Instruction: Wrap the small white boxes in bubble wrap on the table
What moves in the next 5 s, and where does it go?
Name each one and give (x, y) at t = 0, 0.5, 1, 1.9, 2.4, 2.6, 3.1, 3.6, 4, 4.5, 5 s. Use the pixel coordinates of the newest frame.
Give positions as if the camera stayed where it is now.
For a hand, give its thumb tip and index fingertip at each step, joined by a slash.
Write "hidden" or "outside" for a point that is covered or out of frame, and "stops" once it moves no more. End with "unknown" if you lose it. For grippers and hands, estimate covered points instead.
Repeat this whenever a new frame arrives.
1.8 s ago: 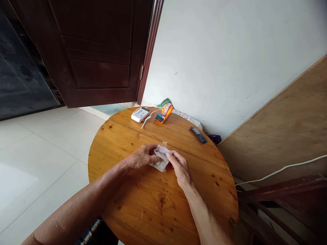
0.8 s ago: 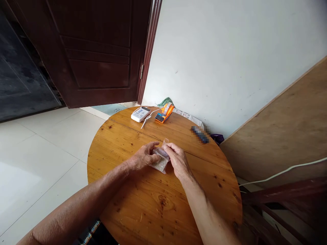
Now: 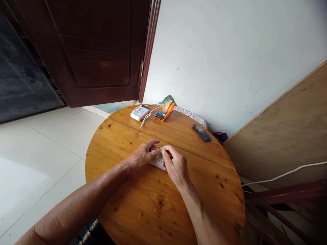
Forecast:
pink bubble wrap sheet: (158, 159) (158, 160) (158, 160) (158, 160) (158, 159) (157, 159) (157, 157) (157, 157) (158, 162) (157, 168) (158, 162)
left hand: (158, 152)/(160, 142) (159, 150)/(160, 143) (158, 152)/(159, 144) (157, 152)/(159, 146) (156, 151)/(160, 148) (157, 152)/(160, 145) (148, 147)/(151, 144) (150, 152)/(152, 148) (153, 154)/(157, 146) (160, 153)/(154, 159) (157, 145)/(150, 152)
right hand: (164, 150)/(160, 152) (164, 154)/(158, 153) (165, 155)/(159, 154) (167, 154)/(161, 155) (165, 156)/(159, 159) (167, 154)/(163, 157) (172, 150)/(170, 152) (164, 156)/(161, 154) (172, 147)/(169, 149) (190, 141)/(188, 141) (174, 152)/(172, 152)

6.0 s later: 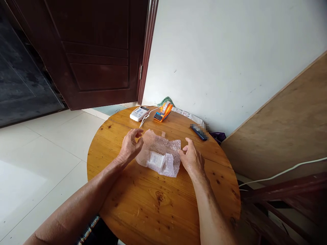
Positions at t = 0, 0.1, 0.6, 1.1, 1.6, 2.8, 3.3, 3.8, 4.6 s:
pink bubble wrap sheet: (159, 153) (160, 154) (159, 157) (152, 173) (152, 172) (159, 160) (157, 161) stops
small white box: (156, 161) (156, 161) (156, 161) (151, 173) (174, 154) (198, 160) (195, 158) (156, 152) (155, 156)
left hand: (141, 140)/(144, 133) (147, 142)/(150, 136) (149, 142)/(151, 150) (144, 164)/(154, 156) (146, 162)/(153, 157) (157, 175)/(156, 156) (156, 166)/(157, 151) (147, 154)/(150, 150) (147, 153)/(150, 150)
right hand: (181, 149)/(183, 138) (179, 147)/(179, 137) (170, 163)/(168, 165) (156, 186)/(148, 160) (176, 157)/(172, 144) (172, 166)/(163, 151) (195, 160)/(195, 150) (159, 158)/(157, 142) (158, 183)/(155, 176)

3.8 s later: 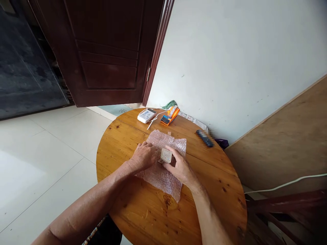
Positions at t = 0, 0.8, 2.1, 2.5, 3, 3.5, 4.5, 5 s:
pink bubble wrap sheet: (162, 165) (163, 162) (166, 160) (166, 160) (161, 156) (160, 155) (172, 156) (175, 164)
small white box: (166, 156) (170, 160) (170, 160) (170, 160) (170, 160) (170, 160) hidden hidden
left hand: (154, 157)/(156, 152) (154, 155)/(156, 152) (162, 160)/(163, 160) (163, 160)/(163, 160) (155, 154)/(155, 153) (149, 157)/(142, 148) (162, 171)/(164, 171) (164, 169)/(169, 168)
right hand: (166, 162)/(164, 145) (166, 187)/(162, 179) (174, 164)/(174, 166) (177, 160)/(172, 159) (166, 166)/(163, 162) (165, 167)/(162, 160) (166, 171)/(168, 149) (185, 169)/(191, 155)

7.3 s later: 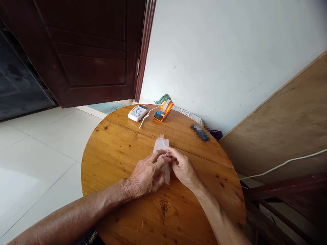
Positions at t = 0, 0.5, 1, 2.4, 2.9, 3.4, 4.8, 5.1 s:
pink bubble wrap sheet: (162, 157) (162, 156) (166, 155) (160, 164) (159, 165) (159, 167) stops
left hand: (160, 175)/(172, 159) (161, 173)/(170, 169) (160, 172)/(166, 164) (162, 169)/(161, 159) (162, 166)/(159, 149) (160, 164)/(158, 149) (159, 158)/(163, 155) (161, 162)/(163, 155)
right hand: (170, 158)/(162, 148) (171, 149)/(171, 146) (167, 151)/(168, 151) (164, 157)/(164, 162) (163, 153)/(161, 158) (163, 152)/(162, 157) (166, 166)/(159, 162) (168, 165)/(159, 160)

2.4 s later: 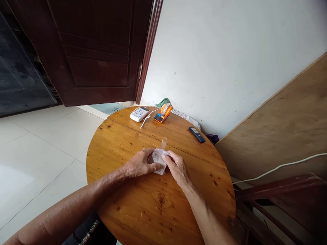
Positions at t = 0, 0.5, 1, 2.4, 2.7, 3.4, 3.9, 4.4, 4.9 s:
left hand: (161, 165)/(160, 156) (160, 162)/(158, 148) (159, 161)/(157, 148) (158, 155)/(161, 153) (160, 159)/(161, 153) (158, 160)/(161, 154) (159, 159)/(160, 147) (157, 157)/(157, 145) (156, 157)/(158, 150)
right hand: (162, 154)/(162, 159) (162, 151)/(160, 155) (162, 150)/(161, 155) (164, 162)/(158, 159) (166, 161)/(158, 157) unknown

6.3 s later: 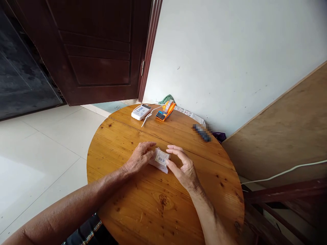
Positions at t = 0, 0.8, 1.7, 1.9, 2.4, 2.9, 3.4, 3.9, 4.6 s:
pink bubble wrap sheet: (160, 160) (163, 169) (160, 165) (158, 162) (169, 155) (165, 153) (167, 155) (162, 174) (164, 171)
small white box: (161, 159) (159, 174) hidden hidden (164, 163) (164, 163) (164, 163) (164, 163) (207, 171)
left hand: (151, 151)/(155, 144) (162, 159)/(166, 159) (162, 160)/(157, 160) (159, 156)/(154, 157) (158, 147)/(151, 139) (144, 148)/(147, 140) (161, 159)/(162, 148) (156, 164)/(158, 157) (166, 197)/(169, 159)
right hand: (169, 158)/(167, 152) (187, 147)/(183, 148) (175, 151)/(180, 143) (173, 155)/(175, 161) (179, 155)/(183, 164) (184, 159)/(183, 154) (179, 154)/(173, 149) (172, 175)/(175, 183) (207, 175)/(215, 163)

